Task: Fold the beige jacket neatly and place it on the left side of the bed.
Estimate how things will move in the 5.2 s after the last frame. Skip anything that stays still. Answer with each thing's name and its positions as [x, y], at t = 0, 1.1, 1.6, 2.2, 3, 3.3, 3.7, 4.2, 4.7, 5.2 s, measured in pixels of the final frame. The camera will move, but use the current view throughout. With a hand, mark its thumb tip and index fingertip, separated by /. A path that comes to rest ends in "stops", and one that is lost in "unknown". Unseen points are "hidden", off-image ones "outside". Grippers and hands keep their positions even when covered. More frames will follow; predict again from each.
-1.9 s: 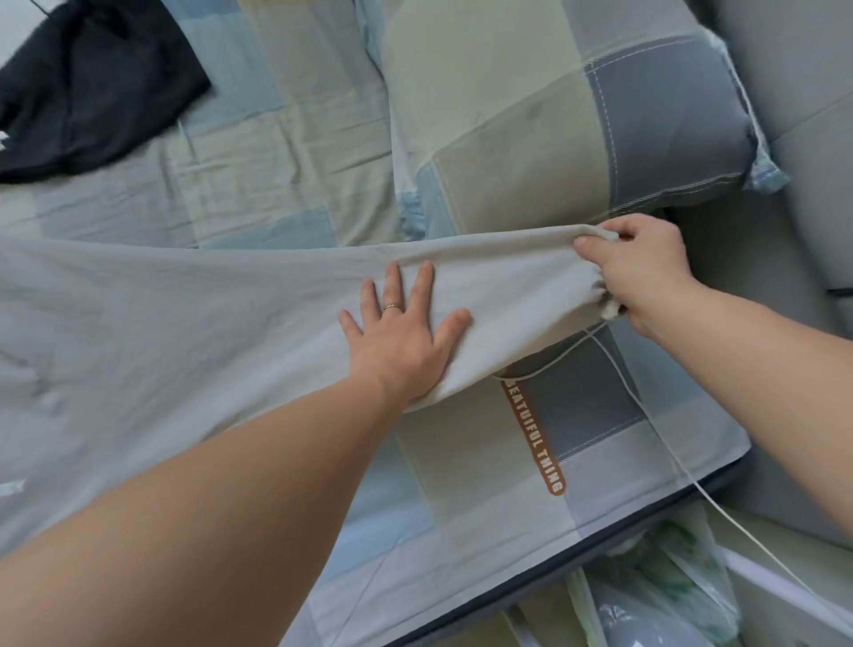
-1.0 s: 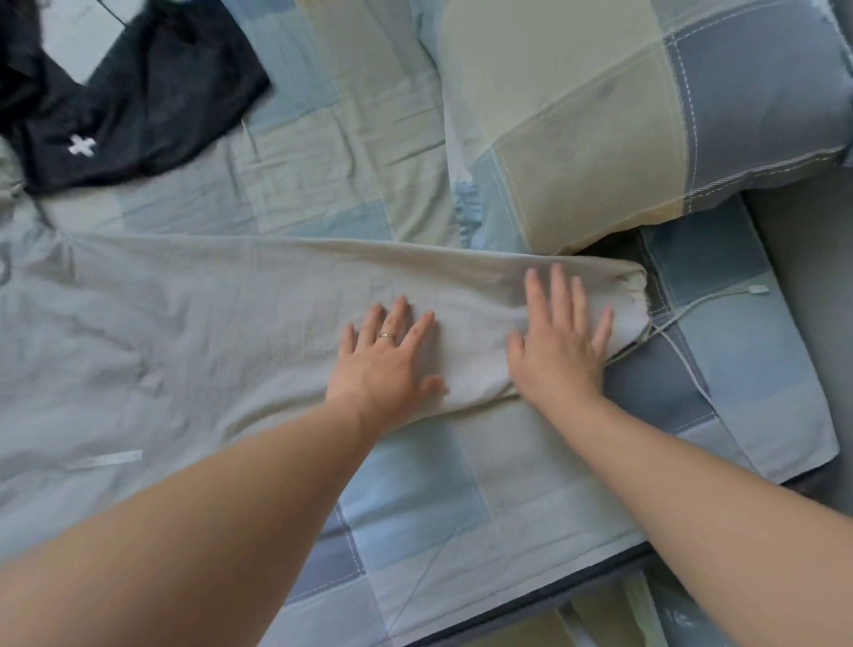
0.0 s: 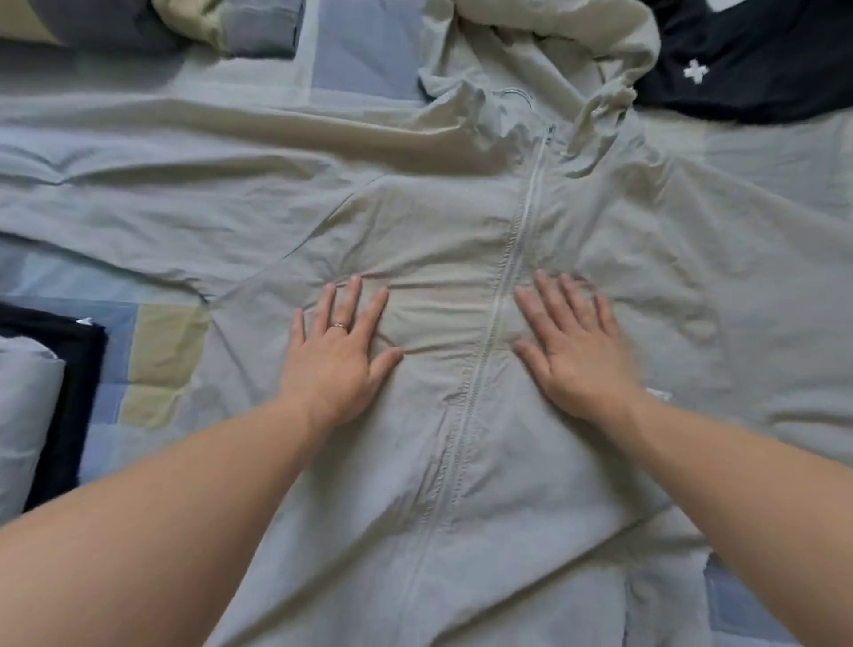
beige hooded jacket: [473, 354] [450, 456] [445, 506] [503, 461] [542, 404] [547, 299] [531, 202] [546, 159] [541, 177] [543, 170]
left hand: [397, 344]/[380, 285] outside/[404, 625] outside/[466, 642] [456, 600]/[450, 513] [520, 266]/[500, 190] [497, 83]/[454, 33] [509, 67]/[484, 10] outside outside [541, 4]/[532, 1]
right hand: [521, 339]/[527, 291] outside outside/[638, 638] [533, 625]/[541, 543] [681, 277]/[698, 193] [705, 128]/[728, 59] [571, 70]/[578, 13] outside [655, 41]/[661, 55] [612, 10]/[612, 44]

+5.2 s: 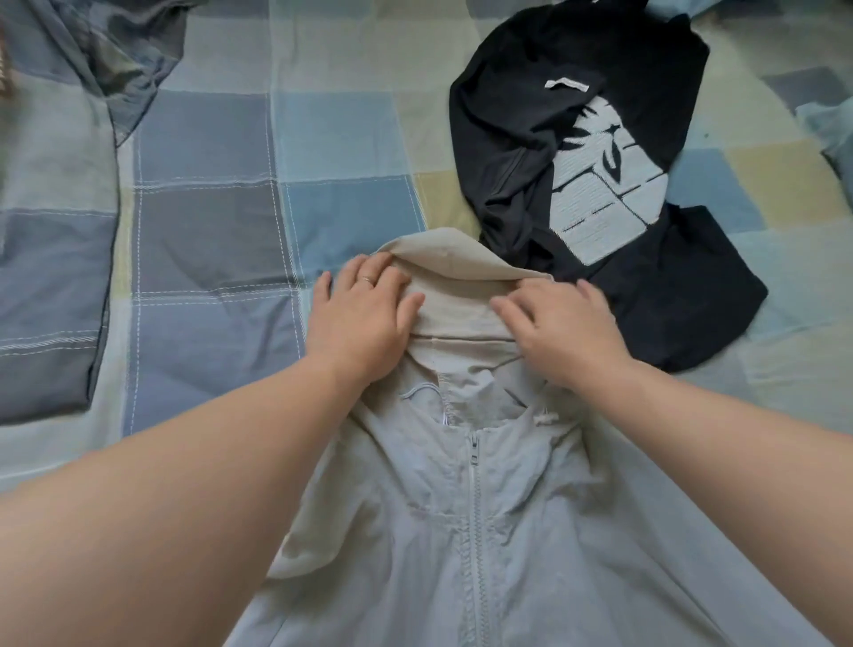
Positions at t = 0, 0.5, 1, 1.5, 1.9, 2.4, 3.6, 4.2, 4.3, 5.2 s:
beige hooded jacket: [473, 507] [476, 530] outside outside outside outside outside outside outside outside
left hand: [417, 289]/[404, 273] [425, 285]/[416, 285] [397, 625]/[432, 603] [462, 612]/[446, 529] outside/[457, 544] outside unknown
right hand: [497, 297]/[501, 309] [529, 302]/[554, 233] [648, 562]/[597, 522] [560, 620]/[541, 512] outside/[518, 509] outside/[529, 639] unknown

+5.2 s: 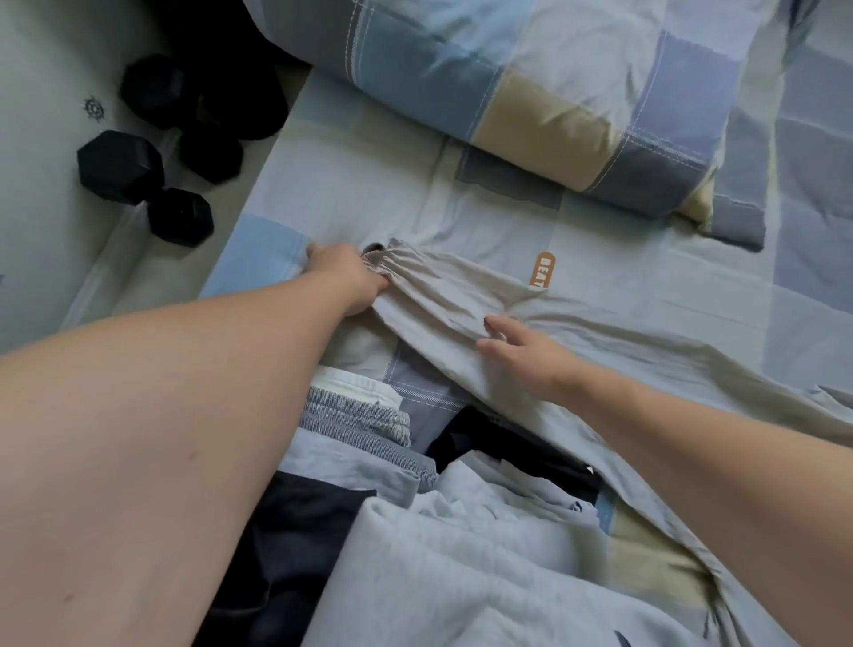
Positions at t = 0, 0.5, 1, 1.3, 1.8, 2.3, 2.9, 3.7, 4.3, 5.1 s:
beige hooded jacket: [626, 440] [760, 531] [805, 586] [797, 598] [815, 572] [844, 540] [819, 532] [755, 522] [740, 511] [741, 508]
left hand: [392, 271]/[357, 269] [610, 277]/[600, 269] outside outside outside outside outside outside outside outside
right hand: [479, 341]/[485, 318] [716, 225]/[620, 257] outside outside outside outside outside outside outside outside

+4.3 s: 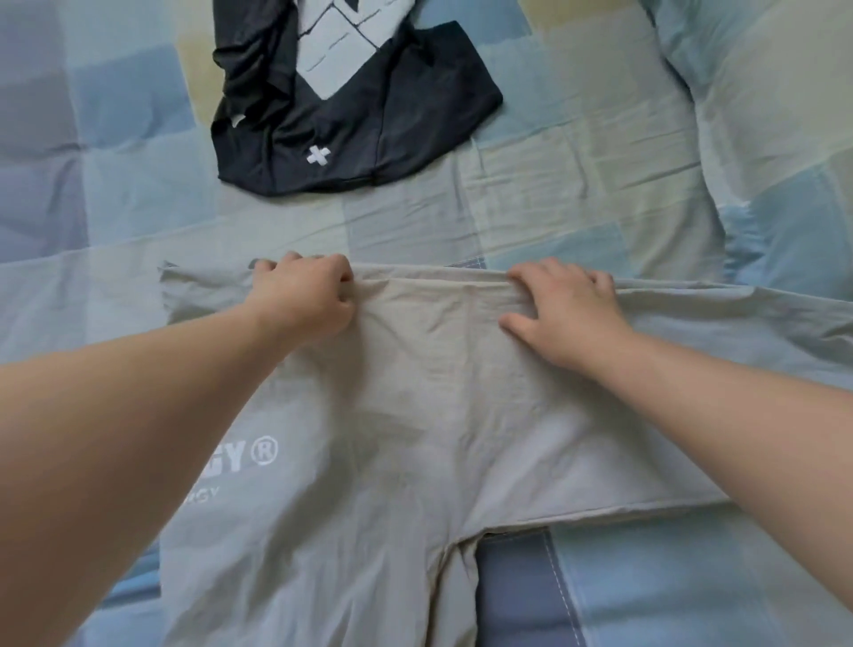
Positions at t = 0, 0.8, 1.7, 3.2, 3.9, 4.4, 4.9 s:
beige hooded jacket: [400, 427] [384, 424] [313, 577] outside [333, 611] [330, 601] outside
left hand: [341, 293]/[347, 285] [310, 282]/[297, 237] outside outside outside outside outside
right hand: [498, 309]/[510, 279] [488, 272]/[497, 258] outside outside outside outside outside

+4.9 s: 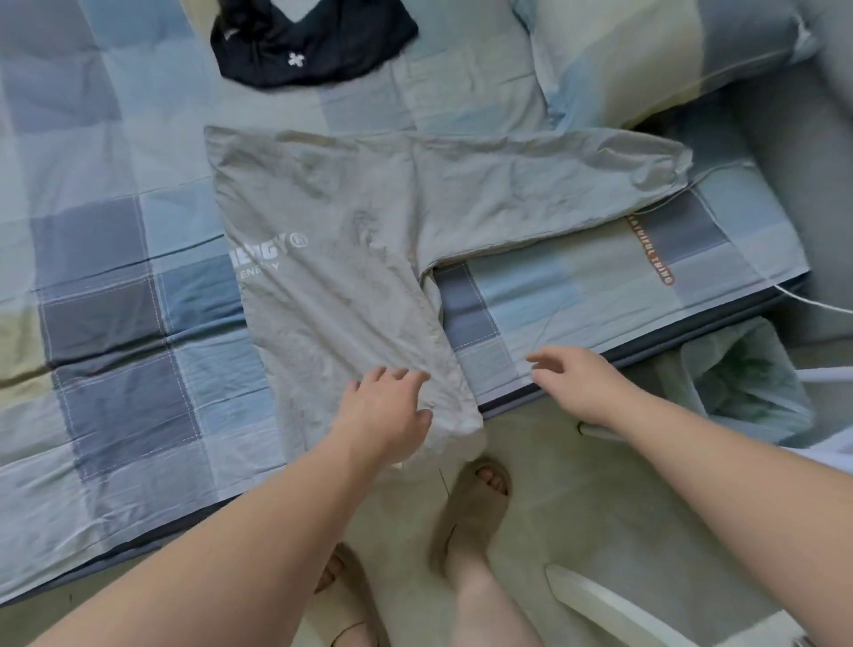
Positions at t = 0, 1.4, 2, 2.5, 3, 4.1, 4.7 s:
beige hooded jacket: [367, 253] [494, 161] [544, 129] [545, 162] [532, 169] [521, 141] [518, 67]
white charging cable: [706, 207] [706, 207] [666, 183] [663, 209] [652, 233] [655, 247] [655, 247]
left hand: [426, 403]/[427, 364] [628, 177]/[621, 174] [692, 116]/[680, 146] [666, 188]/[639, 180] [624, 225]/[632, 188] [616, 178]/[620, 176] [623, 18]/[622, 73]
right hand: [534, 375]/[525, 361] [654, 174]/[660, 163] [686, 143]/[669, 159] [714, 177]/[714, 165] [690, 204]/[683, 193] [668, 129]/[647, 143] [630, 79]/[609, 47]

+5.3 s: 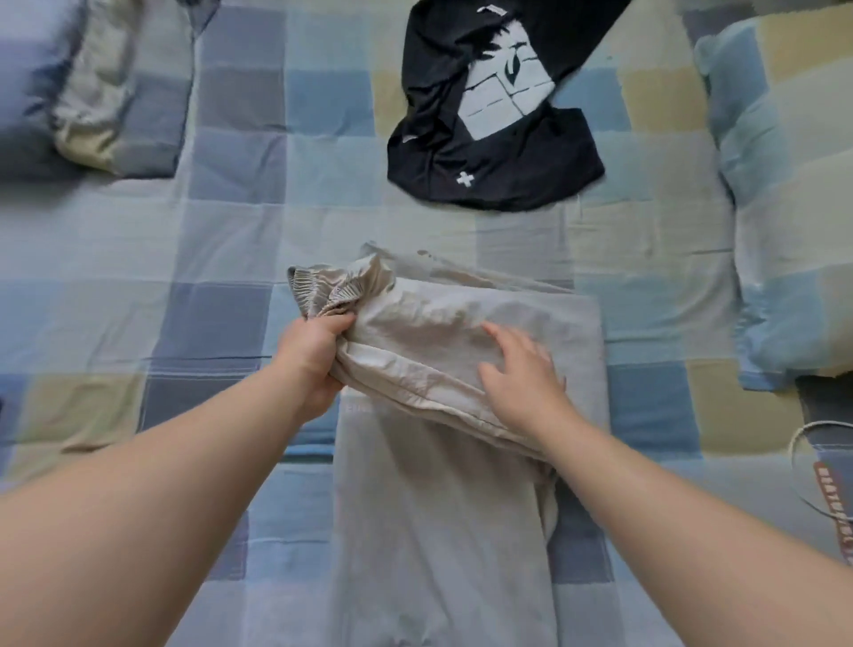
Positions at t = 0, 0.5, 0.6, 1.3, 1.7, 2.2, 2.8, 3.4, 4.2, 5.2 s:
beige hooded jacket: [453, 427] [417, 438] [416, 435] [450, 425] [447, 412] [442, 407] [400, 300] [411, 377] [409, 491] outside
left hand: [354, 321]/[360, 308] [255, 341]/[255, 342] [293, 331]/[292, 326] [413, 372]/[405, 329] [407, 336]/[374, 284] [381, 310]/[377, 307] [354, 225]/[323, 186] [382, 530]/[393, 480] [338, 589]/[293, 554] outside
right hand: [485, 361]/[484, 322] [404, 380]/[408, 365] [426, 371]/[426, 359] [432, 349]/[442, 312] [455, 304]/[492, 267] [469, 314]/[482, 306] [421, 233]/[439, 192] [410, 517]/[404, 466] [487, 583]/[543, 533] outside

